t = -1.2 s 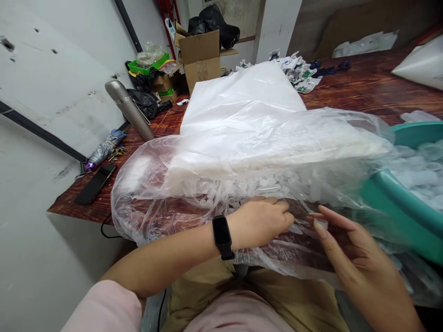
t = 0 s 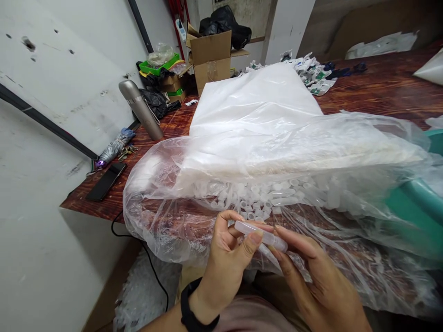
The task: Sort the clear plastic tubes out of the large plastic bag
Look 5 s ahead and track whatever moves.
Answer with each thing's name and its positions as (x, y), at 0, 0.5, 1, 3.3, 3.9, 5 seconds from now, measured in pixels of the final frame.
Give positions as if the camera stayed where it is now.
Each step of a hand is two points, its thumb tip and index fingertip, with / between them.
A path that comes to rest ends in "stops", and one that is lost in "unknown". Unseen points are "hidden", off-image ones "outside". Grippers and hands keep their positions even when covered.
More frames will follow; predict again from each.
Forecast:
clear plastic tube: (259, 234) (248, 227) (268, 249) hidden (228, 217) (234, 245)
small white plastic cap: (282, 245) (288, 244) (292, 262) hidden hidden hidden
clear plastic tube: hidden hidden hidden hidden (253, 221) (256, 239)
left hand: (259, 229)/(239, 223) (245, 219)/(232, 211) (269, 244)/(252, 234) (222, 179)/(221, 179) (248, 203)/(245, 203) (247, 228)/(252, 227)
right hand: (277, 252)/(269, 228) (286, 249)/(276, 235) (292, 258)/(276, 233) (271, 192)/(259, 187) (269, 238)/(271, 225) (273, 253)/(267, 225)

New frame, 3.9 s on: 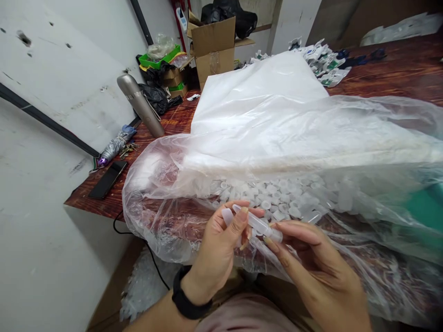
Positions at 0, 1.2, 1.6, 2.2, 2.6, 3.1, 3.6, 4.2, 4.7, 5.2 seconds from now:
clear plastic tube: (229, 219) (235, 249) (213, 215) (228, 226) (239, 235) (239, 256) (245, 264) (243, 266) (238, 253) (233, 240)
clear plastic tube: (257, 224) (260, 244) (227, 217) (241, 226) (251, 233) (250, 252) (253, 256) (252, 259) (247, 246) (242, 232)
clear plastic tube: hidden hidden hidden hidden (264, 233) (273, 262) (273, 264) (272, 271) hidden hidden
left hand: (251, 207)/(248, 205) (250, 232)/(255, 230) (229, 199)/(229, 201) (243, 179)/(232, 181) (272, 246)/(263, 236) (272, 272)/(269, 256) (276, 276)/(270, 259) (276, 281)/(267, 269) (227, 198)/(232, 191) (233, 186)/(232, 179)
right hand: (273, 243)/(275, 229) (277, 259)/(272, 228) (272, 228)/(264, 207) (281, 207)/(273, 194) (297, 228)/(286, 217) (299, 279)/(279, 257) (295, 279)/(275, 255) (287, 280)/(268, 252) (296, 246)/(279, 223) (295, 234)/(278, 221)

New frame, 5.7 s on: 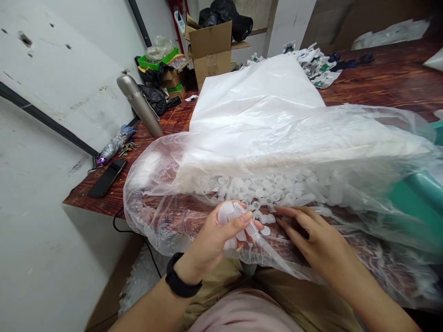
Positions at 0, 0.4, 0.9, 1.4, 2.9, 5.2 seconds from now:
clear plastic tube: (226, 219) (229, 224) (227, 237) (230, 242) hidden hidden
clear plastic tube: (249, 226) (254, 226) (256, 232) (258, 236) hidden hidden
left hand: (255, 212)/(245, 211) (254, 215)/(246, 217) (256, 228)/(242, 221) (263, 237)/(247, 228) unknown
right hand: (283, 220)/(274, 209) (282, 231)/(278, 217) (276, 246)/(270, 233) (280, 247)/(270, 232) (278, 222)/(270, 208) (279, 232)/(270, 215)

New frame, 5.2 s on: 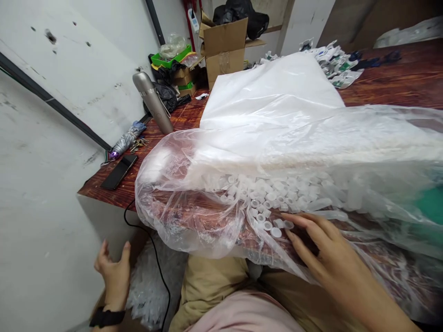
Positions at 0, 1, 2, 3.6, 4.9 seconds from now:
clear plastic tube: hidden hidden (281, 244) hidden (278, 257)
right hand: (292, 235)/(283, 217) (359, 221)/(358, 204) (304, 256)/(293, 238) (304, 215)/(293, 205) (309, 247)/(290, 225)

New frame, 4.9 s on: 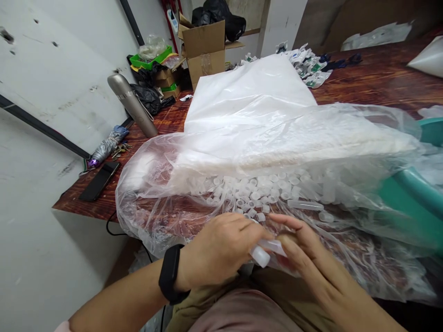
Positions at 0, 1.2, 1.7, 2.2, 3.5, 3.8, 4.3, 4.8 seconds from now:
clear plastic tube: (260, 255) hidden (229, 224) (231, 238) hidden (234, 200) (222, 219) (232, 238)
clear plastic tube: (273, 246) hidden (225, 210) (229, 223) (265, 185) (244, 198) (229, 211) (236, 226)
clear plastic tube: hidden hidden (263, 223) (265, 235) hidden (251, 212) (251, 240) (255, 254)
clear plastic tube: hidden hidden hidden hidden hidden (263, 206) (261, 219) (266, 236)
left hand: (266, 247)/(268, 243) (264, 178)/(259, 182) (260, 211)/(246, 208) (256, 223)/(249, 221) (285, 195)/(273, 178) (278, 208)/(270, 198) (260, 209)/(244, 204) (268, 230)/(247, 220)
right hand: (286, 242)/(268, 223) (282, 222)/(276, 210) (277, 238)/(279, 226) unknown

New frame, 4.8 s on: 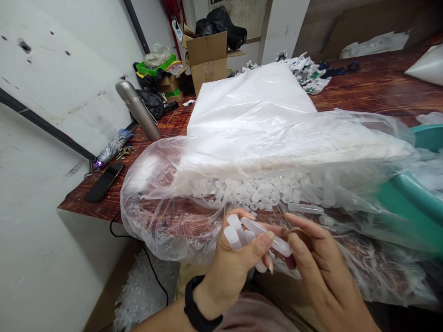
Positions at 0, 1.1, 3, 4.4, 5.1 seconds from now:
right hand: (286, 245)/(284, 215) (259, 238)/(250, 223) (270, 222)/(260, 212) (276, 246)/(262, 225) (274, 253)/(270, 221)

